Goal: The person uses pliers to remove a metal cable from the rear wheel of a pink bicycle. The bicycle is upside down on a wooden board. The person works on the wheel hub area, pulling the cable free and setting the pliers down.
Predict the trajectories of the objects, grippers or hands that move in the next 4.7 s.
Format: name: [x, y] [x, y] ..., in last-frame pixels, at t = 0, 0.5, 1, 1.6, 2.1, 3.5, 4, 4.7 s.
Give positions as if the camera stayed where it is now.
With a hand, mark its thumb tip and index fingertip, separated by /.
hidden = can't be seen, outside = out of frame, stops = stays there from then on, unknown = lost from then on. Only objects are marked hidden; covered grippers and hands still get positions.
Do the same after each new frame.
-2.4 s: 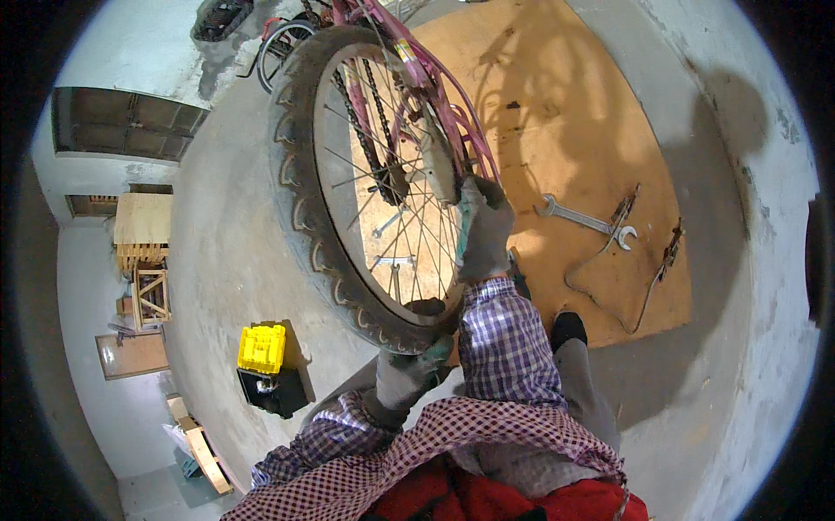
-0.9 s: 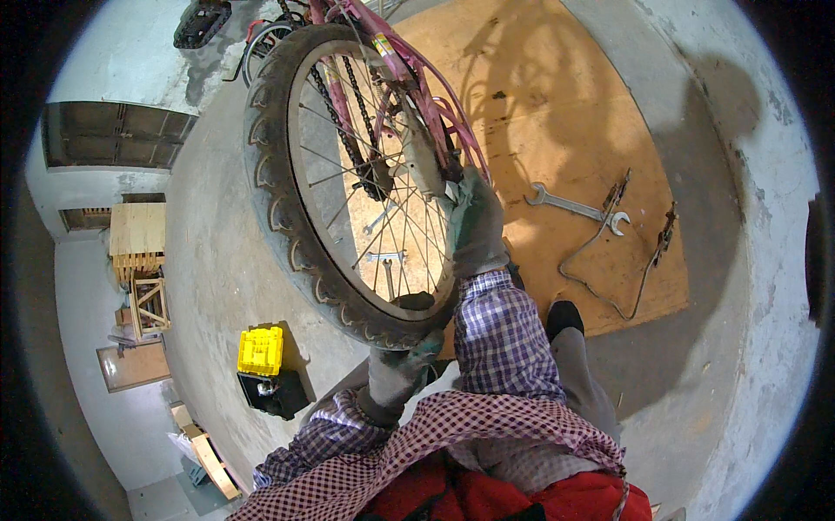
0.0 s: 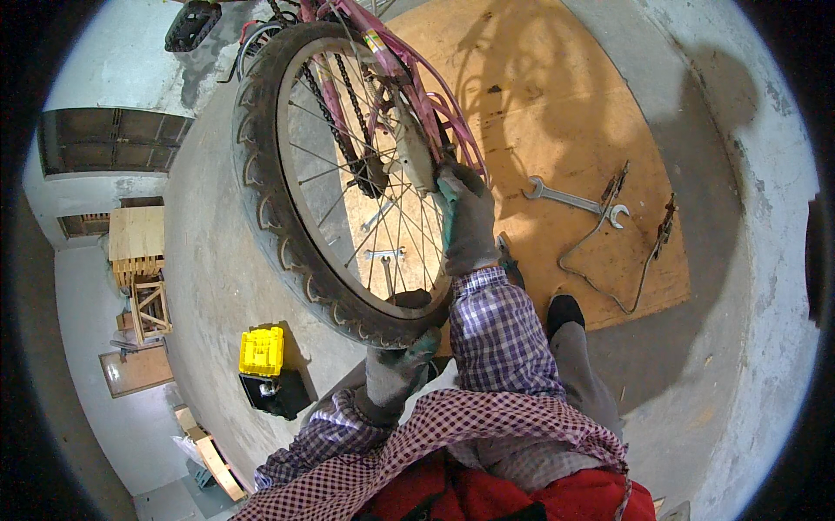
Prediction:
pink bicycle: [378, 137] [378, 135] [378, 135] [380, 137] [379, 137] [387, 93] [368, 87] [368, 95]
left hand: [428, 337]/[420, 303] [432, 336]/[422, 300] [431, 338]/[419, 301] [432, 337]/[421, 302] [431, 340]/[419, 300] [419, 165]/[450, 114] [422, 169]/[415, 139] [415, 172]/[414, 155]
right hand: [444, 171]/[439, 160] [446, 167]/[437, 164] [446, 166]/[437, 159] [465, 173]/[448, 161] [449, 179]/[440, 160] [438, 185]/[425, 160] [429, 192]/[417, 168] [424, 200]/[414, 172]

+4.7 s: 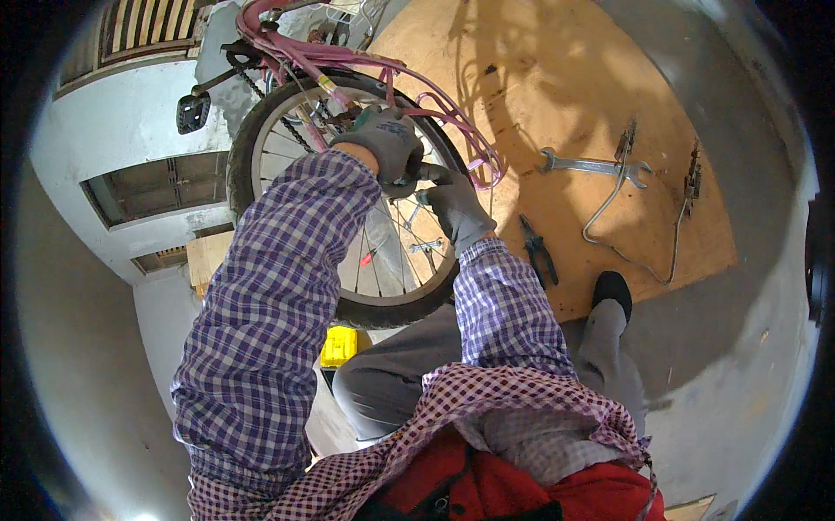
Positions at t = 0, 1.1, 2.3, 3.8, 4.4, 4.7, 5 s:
pliers with teal and black handles: [536, 247] [536, 239] [439, 217] [435, 212] [433, 216] [434, 215] [427, 219]
pink bicycle: [346, 125] [349, 119] [350, 118] [349, 118] [351, 118] [350, 118] [357, 158]
left hand: [402, 179]/[401, 163] [393, 161]/[407, 158] [381, 161]/[401, 152] [380, 158]/[397, 152] [383, 159]/[399, 150] [392, 170]/[409, 151] [452, 205]/[437, 150]
right hand: [418, 200]/[410, 175] [528, 260]/[544, 249] [442, 256]/[459, 228] [452, 252]/[468, 210] [446, 250]/[446, 224] [437, 258]/[438, 241] [444, 259]/[437, 249]

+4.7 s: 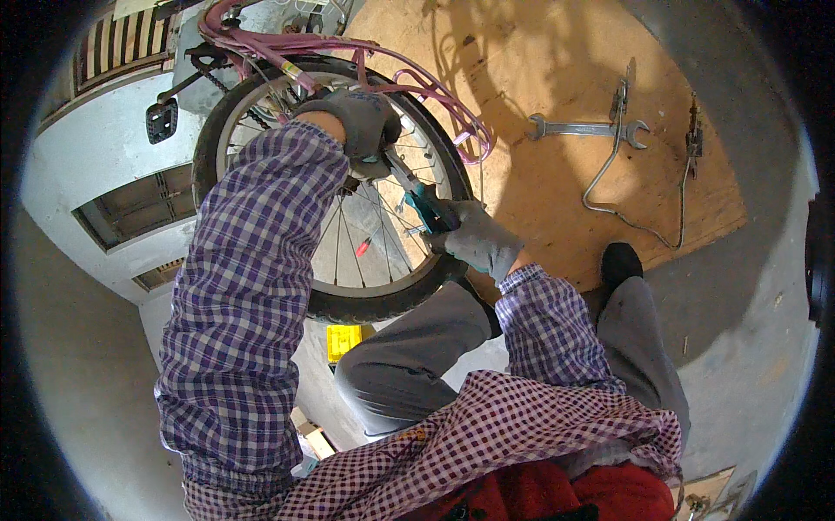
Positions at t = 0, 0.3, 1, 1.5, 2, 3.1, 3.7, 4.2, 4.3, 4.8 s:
pliers with teal and black handles: [420, 194] [412, 199] [421, 190] [420, 184] [424, 180] [421, 181] [423, 175] [431, 177] [431, 177] [423, 183]
pink bicycle: [317, 102] [329, 143] stops
left hand: [369, 150]/[386, 130] [431, 178]/[406, 117] [426, 203]/[433, 199] [454, 183]/[421, 188] [449, 177]/[429, 189] [435, 188]/[432, 192] [452, 174]/[439, 185] [456, 172]/[445, 183] [456, 173]/[440, 184] [451, 184]/[437, 187]
right hand: [428, 240]/[428, 222] [434, 241]/[427, 231] [446, 226]/[427, 222] [451, 228]/[436, 222] [452, 231]/[452, 227] [451, 247]/[441, 228] [472, 208]/[452, 203] [473, 240]/[495, 200] [468, 233]/[492, 188] [446, 240]/[451, 214]

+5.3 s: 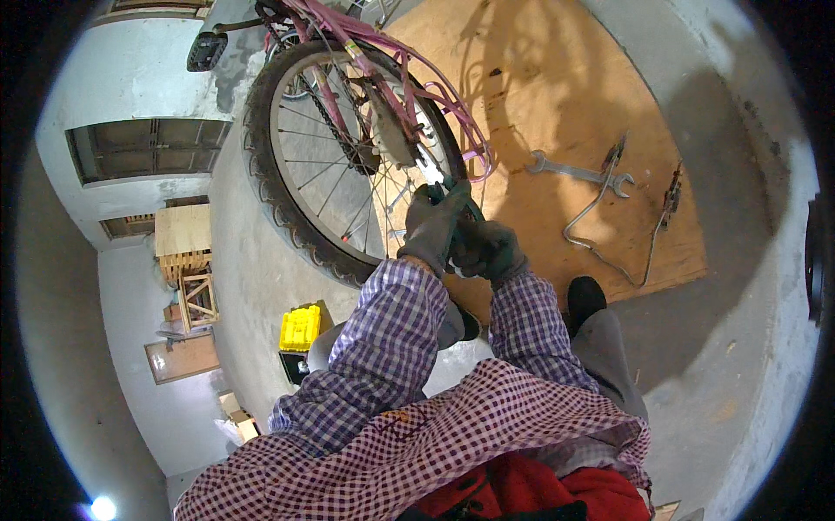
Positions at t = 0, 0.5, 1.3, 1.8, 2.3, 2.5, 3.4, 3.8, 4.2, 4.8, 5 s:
left hand: [466, 186]/[452, 191] [470, 184]/[453, 189] [473, 186]/[450, 195] [440, 170]/[442, 186] [442, 178]/[445, 191] [437, 176]/[442, 188] [443, 179]/[451, 185] [431, 179]/[424, 174] [421, 170]/[412, 157] [430, 166]/[416, 150] [431, 165]/[411, 147]
right hand: [477, 222]/[457, 223] [468, 234]/[475, 220] [468, 222]/[488, 194] [461, 215]/[485, 186] [456, 225]/[481, 198] [454, 222]/[481, 194] [455, 220]/[475, 187] [456, 224]/[472, 193] [451, 234]/[468, 199] [460, 223]/[469, 194] [459, 223]/[469, 198]

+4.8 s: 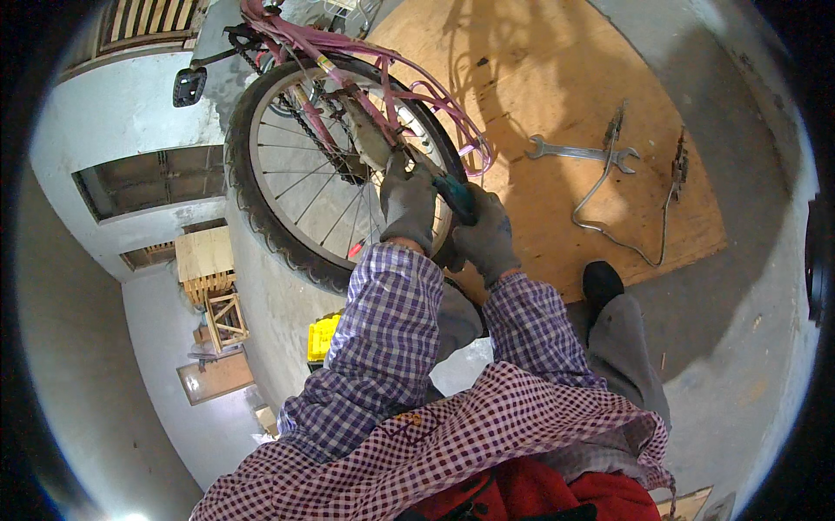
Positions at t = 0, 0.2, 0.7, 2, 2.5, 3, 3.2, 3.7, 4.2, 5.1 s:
pliers with teal and black handles: [444, 184] [445, 181] [443, 175] [443, 183] [445, 189] [445, 194] [445, 198] [519, 212] [535, 229] [535, 229]
left hand: [421, 166]/[407, 152] [421, 165]/[401, 149] [424, 174]/[401, 158] [429, 166]/[403, 150] [430, 166]/[401, 151] [423, 162]/[401, 149] [419, 162]/[406, 152] [479, 249]/[477, 222] [469, 313]/[468, 284] [483, 306]/[485, 280]
right hand: [459, 220]/[466, 190] [459, 220]/[467, 193] [456, 215]/[464, 187] [455, 216]/[458, 188] [450, 220]/[446, 196] [446, 221]/[438, 201] [442, 226]/[437, 205] [510, 221]/[526, 213] [406, 163]/[418, 154] [406, 161]/[407, 160]

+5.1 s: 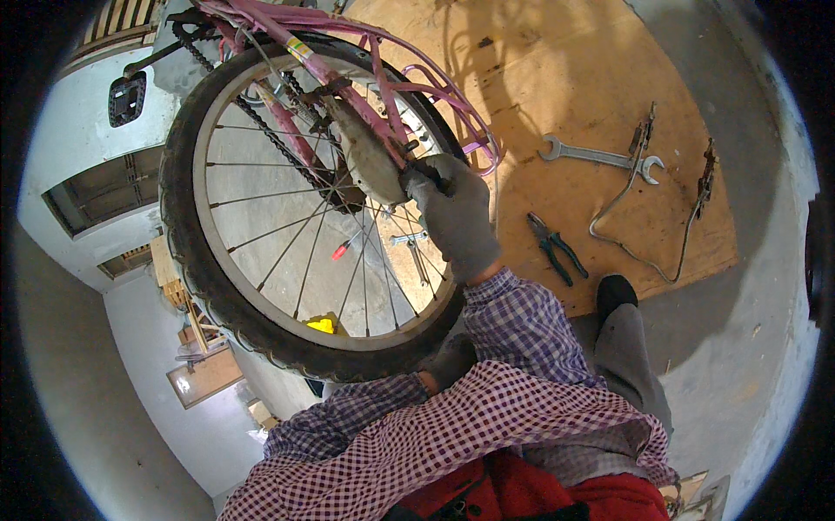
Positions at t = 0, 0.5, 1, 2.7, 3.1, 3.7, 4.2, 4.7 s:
left hand: [502, 337]/[503, 308] [502, 338]/[502, 310] [506, 337]/[507, 309] [506, 342]/[507, 318] [506, 342]/[508, 319] [506, 345]/[507, 322] [507, 345]/[509, 323] [450, 385]/[458, 356]

